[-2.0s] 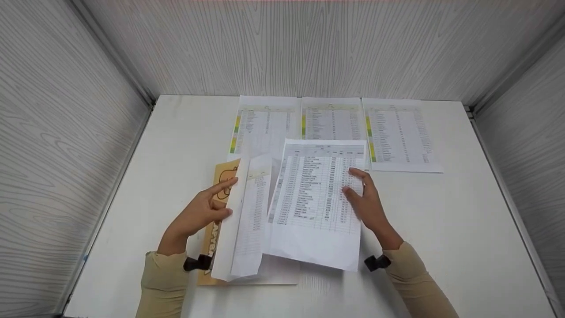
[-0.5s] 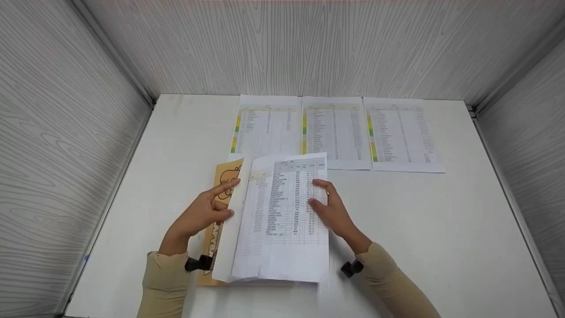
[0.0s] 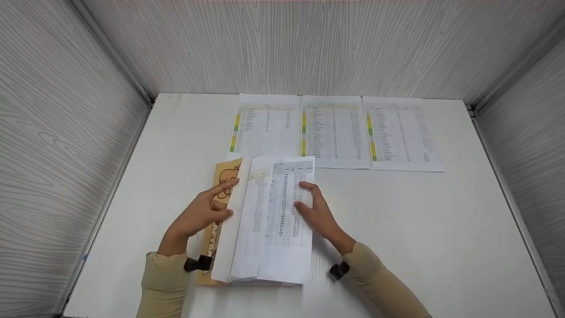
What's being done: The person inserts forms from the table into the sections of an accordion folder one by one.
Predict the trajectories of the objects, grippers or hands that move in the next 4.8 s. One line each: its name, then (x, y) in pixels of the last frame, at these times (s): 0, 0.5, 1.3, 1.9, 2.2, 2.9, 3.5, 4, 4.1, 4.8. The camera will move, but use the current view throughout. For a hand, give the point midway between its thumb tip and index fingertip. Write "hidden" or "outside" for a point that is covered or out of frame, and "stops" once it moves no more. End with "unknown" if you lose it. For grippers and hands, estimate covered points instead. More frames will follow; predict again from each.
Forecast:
right hand: (294, 188) (309, 199) (294, 195) (295, 201) (290, 202) (279, 204) (293, 196) (330, 172) (333, 170) (336, 167)

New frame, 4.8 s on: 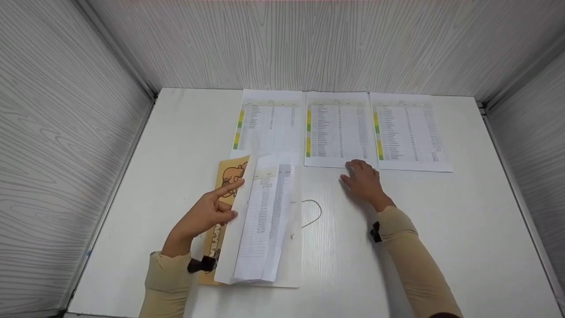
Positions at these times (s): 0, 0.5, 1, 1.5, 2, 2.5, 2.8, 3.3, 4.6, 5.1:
printed form with yellow-green stripe: (340, 129) (337, 142) (341, 164) (341, 164) (341, 163) (343, 167) (347, 169) (360, 171) (344, 171) (329, 185)
right hand: (341, 165) (343, 180) (344, 203) (355, 180) (356, 175) (360, 178) (368, 176) (386, 171) (372, 178) (357, 190)

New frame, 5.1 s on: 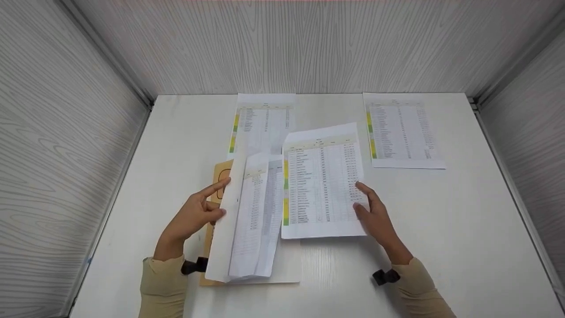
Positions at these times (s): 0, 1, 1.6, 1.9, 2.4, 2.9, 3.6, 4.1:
printed form with yellow-green stripe: (324, 184) (313, 222) (302, 217) (296, 217) (296, 219) (297, 221) (296, 214) (289, 213)
right hand: (352, 188) (337, 220) (322, 218) (313, 220) (316, 198) (319, 200) (317, 194) (298, 193)

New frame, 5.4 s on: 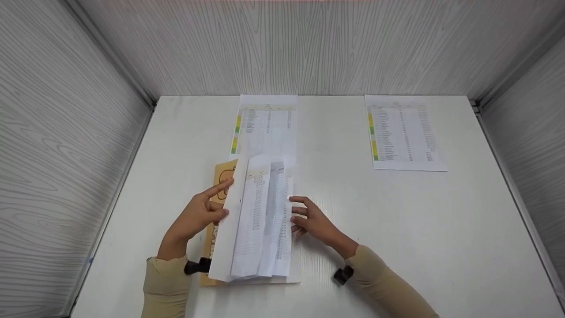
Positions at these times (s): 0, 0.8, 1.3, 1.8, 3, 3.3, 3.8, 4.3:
printed form with yellow-green stripe: (405, 133) (405, 133) (405, 133) (405, 133) (402, 142) (398, 150) (390, 156) (388, 161)
right hand: (286, 204) (287, 202) (326, 177) (365, 158) (377, 176) (373, 184) stops

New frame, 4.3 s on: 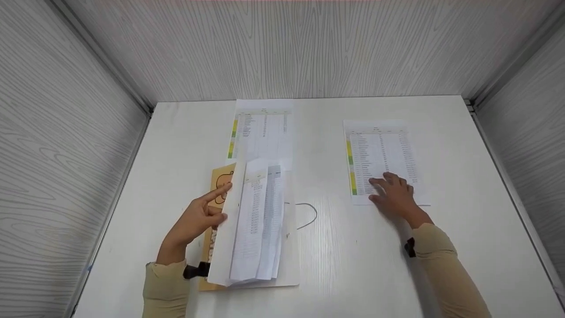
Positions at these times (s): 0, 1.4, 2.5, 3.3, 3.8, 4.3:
printed form with yellow-green stripe: (384, 162) (379, 171) (367, 174) (367, 176) (374, 179) (379, 177)
right hand: (366, 184) (392, 173) (379, 171) (386, 172) (394, 172) (402, 168)

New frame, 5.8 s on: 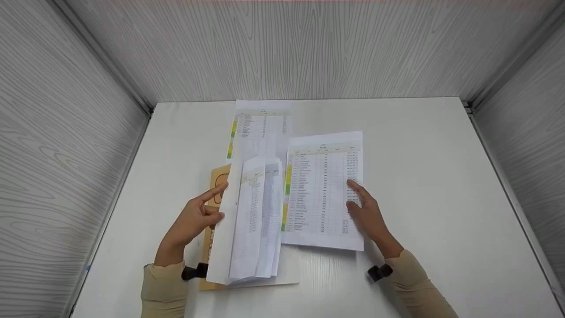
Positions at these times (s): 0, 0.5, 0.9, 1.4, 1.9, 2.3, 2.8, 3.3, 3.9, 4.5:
printed form with yellow-green stripe: (324, 192) (317, 210) (309, 219) (303, 219) (294, 217) (293, 220) (290, 222) (284, 222) stops
right hand: (344, 186) (337, 201) (330, 209) (322, 211) (305, 208) (308, 205) (304, 208) (288, 209) (285, 205) (306, 185)

